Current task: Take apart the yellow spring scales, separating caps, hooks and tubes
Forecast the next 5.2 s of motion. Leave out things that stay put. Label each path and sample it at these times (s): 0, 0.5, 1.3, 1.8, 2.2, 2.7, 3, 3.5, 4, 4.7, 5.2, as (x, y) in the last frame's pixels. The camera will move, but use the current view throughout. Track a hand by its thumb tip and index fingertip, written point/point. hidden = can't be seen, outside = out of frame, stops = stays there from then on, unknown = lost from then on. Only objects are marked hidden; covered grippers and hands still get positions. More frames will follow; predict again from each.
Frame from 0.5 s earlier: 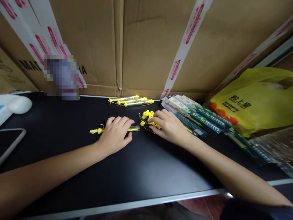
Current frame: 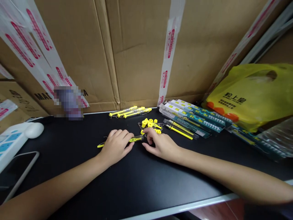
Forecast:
yellow spring scale inner rod: (107, 144) (129, 135) (128, 138) (127, 139) (128, 140) (127, 140) (128, 140) (127, 141) (127, 140) (131, 145) (128, 139)
clear plastic scale tube: (133, 139) (143, 130) (141, 131) (144, 128) (149, 127) (162, 122) (185, 142) (186, 139) (184, 138) (181, 135) (181, 135)
small flat yellow connector: (137, 139) (143, 130) (143, 131) (141, 131) (140, 135) (139, 140) (139, 140) (139, 140) (139, 140) (139, 145) (140, 137)
metal scale hook: (105, 137) hidden hidden hidden hidden hidden hidden hidden hidden (111, 138) hidden
left hand: (133, 142)/(133, 138) (132, 138)/(134, 134) (134, 140)/(136, 133) (134, 140)/(134, 134) (134, 141)/(135, 138) (133, 140)/(132, 140) (133, 140)/(134, 139) (133, 141)/(134, 140) (133, 140)/(135, 138) (135, 146)/(139, 142) (132, 139)/(134, 137)
right hand: (145, 144)/(143, 135) (148, 129)/(148, 129) (148, 130)/(147, 127) (154, 122)/(151, 120) (163, 113)/(158, 113) (159, 124)/(160, 122) (166, 134)/(169, 131) (169, 131)/(173, 126) (170, 130)/(172, 125) (142, 151)/(140, 146) (144, 138)/(147, 142)

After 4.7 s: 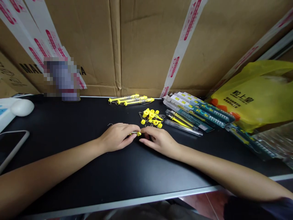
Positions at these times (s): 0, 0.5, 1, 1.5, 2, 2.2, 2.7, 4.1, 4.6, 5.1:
yellow spring scale inner rod: (130, 134) (128, 127) (129, 129) (131, 130) hidden hidden hidden hidden hidden hidden
small flat yellow connector: (139, 134) (141, 126) (142, 128) (142, 130) (142, 133) (142, 133) (144, 131) (142, 134) (141, 135) (148, 130)
left hand: (135, 135)/(139, 132) (132, 128)/(134, 126) (133, 130)/(136, 127) (134, 131)/(136, 130) (135, 132)/(132, 133) (135, 133)/(132, 133) (135, 132)/(135, 132) (137, 135)/(135, 135) (136, 135)/(135, 134) (134, 133)/(134, 133)
right hand: (141, 140)/(139, 136) (146, 128)/(148, 132) (144, 132)/(146, 133) (144, 132)/(144, 133) (144, 137)/(144, 138) (143, 138)/(145, 139) (147, 134)/(142, 130) (143, 136)/(144, 139) (143, 135)/(145, 140) (149, 127)/(151, 134)

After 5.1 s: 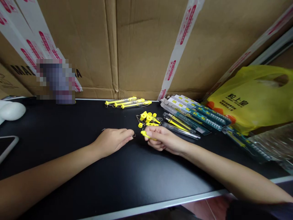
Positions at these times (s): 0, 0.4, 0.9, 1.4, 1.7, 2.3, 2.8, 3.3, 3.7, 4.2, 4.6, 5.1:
yellow spring scale inner rod: hidden (125, 138) (126, 137) (130, 139) (132, 139) (135, 141) (124, 126) (133, 133) (131, 133) (133, 138) stops
small flat yellow connector: (145, 134) (154, 123) (149, 123) hidden hidden hidden hidden hidden hidden hidden hidden hidden
metal scale hook: (103, 130) (104, 129) (105, 128) (110, 130) (115, 130) (124, 130) (133, 130) (139, 138) (138, 138) hidden hidden hidden
left hand: (131, 137)/(131, 137) (132, 138)/(131, 137) (126, 138)/(131, 136) (132, 141)/(134, 136) (134, 141)/(135, 137) (134, 132)/(138, 135) (128, 128)/(126, 127) (134, 139)/(137, 130) (134, 135)/(136, 131) (135, 141)/(138, 138) (134, 141)/(139, 133) (135, 142)/(137, 139)
right hand: (146, 131)/(148, 138) (152, 121)/(153, 123) (152, 125)/(149, 123) (139, 145)/(136, 137) (140, 143)/(140, 142) (139, 152)/(142, 153) (142, 143)/(139, 136) (142, 144)/(141, 136) (139, 146)/(137, 145) (137, 149)/(136, 150) (138, 147)/(139, 144) (139, 143)/(140, 140)

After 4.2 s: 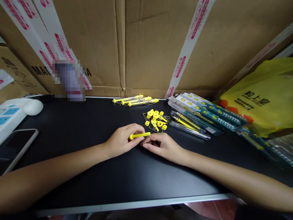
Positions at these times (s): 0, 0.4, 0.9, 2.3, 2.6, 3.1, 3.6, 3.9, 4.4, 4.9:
yellow spring scale inner rod: (140, 135) (140, 136) (142, 136) (145, 141) (142, 139) (140, 136) (142, 138) (142, 135) (143, 134) (144, 142)
metal scale hook: hidden hidden hidden (152, 142) (149, 137) (146, 137) (147, 137) (147, 137) (147, 137) (150, 141)
left hand: (142, 138)/(144, 135) (141, 138)/(145, 131) (142, 139)/(144, 137) (143, 143)/(150, 138) (143, 140)/(149, 129) (143, 137)/(144, 135) (143, 140)/(147, 135) (142, 138)/(147, 132) (142, 137)/(148, 133) (143, 144)/(150, 133)
right hand: (144, 146)/(142, 147) (145, 144)/(146, 141) (145, 140)/(147, 137) (151, 133)/(152, 131) (150, 135)/(151, 132) (148, 142)/(145, 133) (145, 144)/(149, 141) (145, 143)/(146, 139) (148, 137)/(148, 141) (147, 141)/(150, 141)

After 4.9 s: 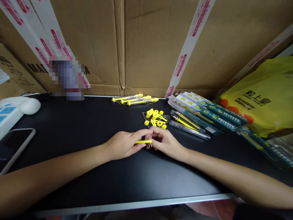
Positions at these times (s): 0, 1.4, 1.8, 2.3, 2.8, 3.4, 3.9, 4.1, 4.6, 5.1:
metal scale hook: (150, 141) (146, 132) (146, 134) (145, 134) (145, 135) (145, 135) stops
left hand: (143, 144)/(149, 133) (141, 140)/(144, 124) (140, 141)/(145, 128) (141, 139)/(145, 126) (140, 140)/(144, 127) (139, 139)/(145, 126) (140, 139)/(145, 127) (140, 139)/(145, 128) (139, 139)/(146, 127) (140, 139)/(148, 127)
right hand: (146, 141)/(149, 141) (144, 144)/(150, 149) (144, 145)/(151, 150) (144, 144)/(150, 149) (145, 143)/(150, 149) (142, 141)/(147, 151) (142, 144)/(147, 153) stops

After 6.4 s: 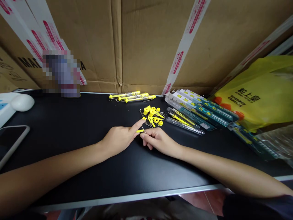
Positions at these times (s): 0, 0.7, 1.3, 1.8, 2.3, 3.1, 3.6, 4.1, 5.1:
yellow spring scale inner rod: (140, 131) (138, 131) (140, 131) (140, 132) (140, 132) (141, 132) (132, 117) (135, 123) (141, 130)
metal scale hook: (143, 128) (143, 127) (144, 127) (145, 128) (145, 127) (144, 127) (138, 145) (150, 121) (152, 119)
left hand: (137, 133)/(141, 121) (137, 132)/(142, 119) (138, 132)/(141, 121) (138, 134)/(144, 121) (138, 133)/(142, 122) (138, 133)/(132, 135) (132, 125)/(128, 127) (134, 125)/(130, 127) (135, 130)/(139, 129)
right hand: (140, 135)/(145, 146) (141, 131)/(144, 144) (141, 134)/(147, 146) (141, 135)/(147, 148) (141, 135)/(146, 148) (141, 135)/(146, 148) (139, 147)/(148, 156) (150, 121)/(157, 128) (152, 118)/(153, 120)

